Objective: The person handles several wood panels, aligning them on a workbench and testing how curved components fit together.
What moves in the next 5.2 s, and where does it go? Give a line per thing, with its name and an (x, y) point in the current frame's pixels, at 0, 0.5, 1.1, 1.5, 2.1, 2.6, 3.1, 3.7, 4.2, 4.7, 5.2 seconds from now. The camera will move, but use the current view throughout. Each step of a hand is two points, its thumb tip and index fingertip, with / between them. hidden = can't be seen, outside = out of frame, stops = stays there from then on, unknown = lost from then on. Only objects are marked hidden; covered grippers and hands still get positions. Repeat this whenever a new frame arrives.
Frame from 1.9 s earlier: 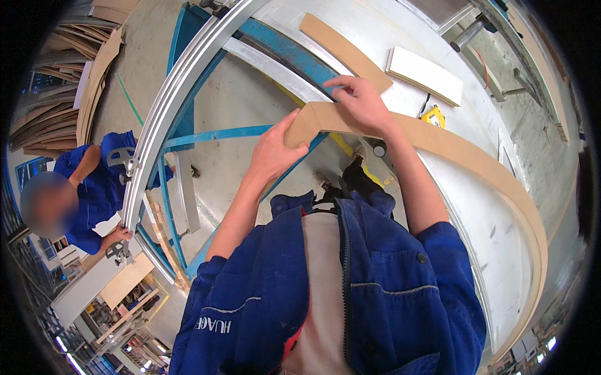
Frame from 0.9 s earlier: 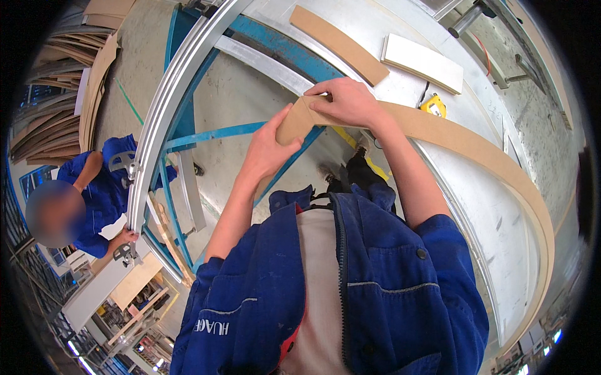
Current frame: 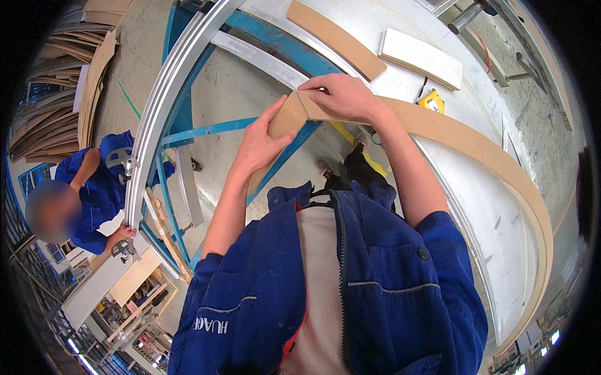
short mitred MDF piece: (276, 133) (278, 129) (279, 130) (279, 129) (280, 129) (280, 128) (280, 128) (280, 128) (280, 129) (262, 158) (281, 161)
long curved MDF strip: (486, 153) (485, 151) (485, 151) (484, 150) (485, 151) (484, 150) (484, 150) (485, 149) (483, 149) (477, 148) (461, 146)
left hand: (293, 136)/(284, 98) (299, 134)/(289, 94) (299, 134)/(293, 93) (299, 133)/(294, 91) (299, 132)/(293, 90) (299, 133)/(295, 91) (298, 132)/(294, 90) (299, 132)/(294, 90) (297, 133)/(290, 93) (253, 124)/(286, 107) (287, 131)/(293, 108)
right hand: (314, 94)/(304, 88) (307, 99)/(303, 89) (306, 100)/(303, 90) (306, 100)/(304, 89) (306, 101)/(304, 88) (306, 100)/(305, 89) (306, 100)/(304, 87) (307, 100)/(304, 87) (308, 98)/(304, 87) (304, 97)/(314, 95) (305, 91)/(327, 95)

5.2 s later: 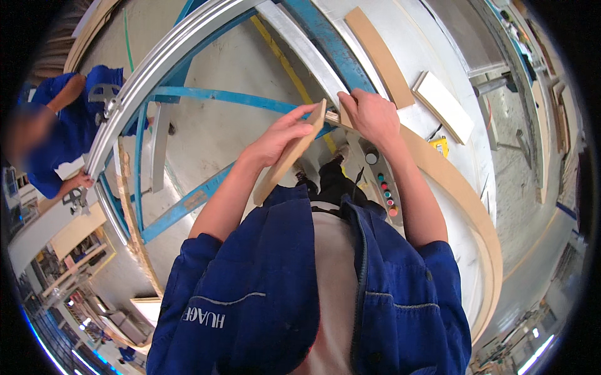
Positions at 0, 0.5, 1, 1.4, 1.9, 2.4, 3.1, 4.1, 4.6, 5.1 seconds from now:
short mitred MDF piece: (293, 153) (293, 156) (294, 152) (294, 152) (291, 151) (309, 120) stops
long curved MDF strip: (455, 192) (448, 187) (441, 184) (441, 184) (456, 187) (468, 200) stops
left hand: (314, 127)/(321, 106) (333, 133)/(334, 96) (333, 131)/(340, 94) (334, 131)/(338, 93) (334, 131)/(339, 95) (331, 133)/(336, 92) stops
right hand: (341, 95)/(355, 106) (356, 98)/(353, 94) (348, 110)/(348, 102) (347, 110)/(348, 104) (340, 107)/(337, 105) (333, 106)/(335, 108) (331, 99)/(339, 106) stops

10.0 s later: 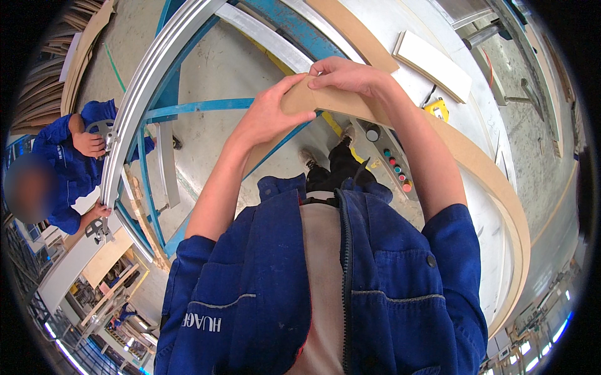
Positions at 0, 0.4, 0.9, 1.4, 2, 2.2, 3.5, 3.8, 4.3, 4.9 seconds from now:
short mitred MDF piece: (285, 110) (279, 129) (277, 131) (277, 132) (275, 133) (276, 134) (275, 132) (272, 132) (272, 131) (245, 140)
long curved MDF strip: (478, 161) (477, 160) (474, 162) (473, 161) (471, 161) (471, 160) (486, 167) (488, 166) (483, 178) (455, 138)
left hand: (312, 116)/(306, 77) (308, 108)/(306, 76) (309, 108)/(306, 76) (310, 107)/(305, 77) (311, 107)/(305, 79) (310, 106)/(306, 77) (307, 108)/(303, 77) (305, 108)/(299, 76) (293, 123)/(279, 108) (262, 150)/(245, 141)
right hand: (308, 85)/(314, 89) (308, 85)/(316, 89) (307, 83)/(314, 87) (313, 98)/(317, 91) (310, 96)/(310, 90) (309, 90)/(311, 90) (302, 85)/(313, 89) (301, 96)/(302, 91) (309, 94)/(315, 93) (362, 60)/(368, 44)

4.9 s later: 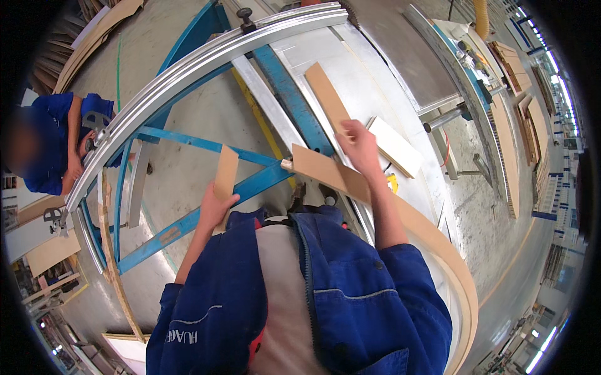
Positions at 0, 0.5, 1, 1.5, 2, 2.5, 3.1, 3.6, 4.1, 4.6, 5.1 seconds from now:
short mitred MDF piece: (224, 183) (217, 182) (220, 117) (231, 120) (226, 116) (251, 113) (236, 123) (234, 100) (229, 131) (232, 120) (234, 113)
MDF panel with one white face: (396, 146) (386, 138) (284, 93) (256, 121) (280, 109) (281, 109) (263, 123) (259, 96) (255, 131) (262, 124) (268, 118)
left hand: (236, 196)/(222, 184) (231, 195)/(213, 178) (236, 140)/(213, 112) (248, 144)/(225, 119) (243, 140)/(228, 115) (262, 127)/(251, 103) (253, 132)/(239, 108) (254, 105)/(237, 85) (245, 143)/(219, 106) (247, 139)/(227, 96) (249, 146)/(230, 99)
right hand: (336, 137)/(344, 124) (388, 149)/(400, 123) (275, 87)/(298, 69) (248, 117)/(262, 95) (306, 85)/(272, 82) (286, 91)/(284, 86) (247, 118)/(282, 90) (250, 87)/(278, 63) (239, 129)/(270, 99) (247, 127)/(281, 96) (247, 129)/(281, 94)

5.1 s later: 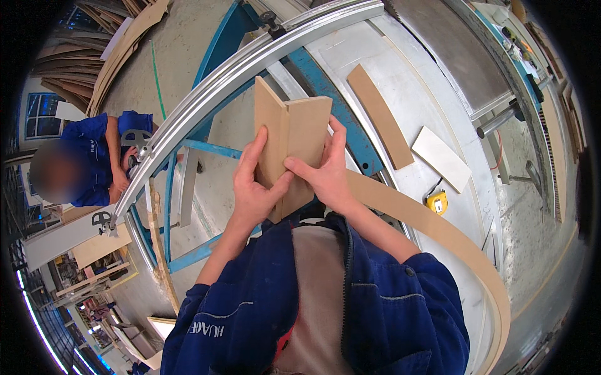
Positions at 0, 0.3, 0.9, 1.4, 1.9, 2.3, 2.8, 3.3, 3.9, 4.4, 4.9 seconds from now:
short mitred MDF piece: (270, 142) (284, 142) (286, 143) (289, 145) (295, 139) (296, 140) (300, 141) (301, 140) (298, 142) (299, 141) (298, 132)
MDF panel with one white face: (306, 150) (316, 149) (317, 151) (319, 150) (323, 144) stops
left hand: (290, 176)/(264, 128) (296, 177)/(278, 129) (298, 181)/(282, 136) (297, 184)/(283, 138) (299, 186)/(289, 136) (300, 183)/(295, 136) (302, 186)/(300, 139) (303, 186)/(298, 138) (301, 188)/(297, 142) (301, 189)/(297, 142) (303, 179)/(295, 126)
right hand: (285, 162)/(321, 114) (293, 160)/(326, 116) (295, 167)/(318, 122) (298, 164)/(314, 122) (306, 159)/(319, 116) (307, 158)/(321, 116) (312, 161)/(319, 118) (310, 165)/(318, 118) (305, 171)/(318, 119) unknown

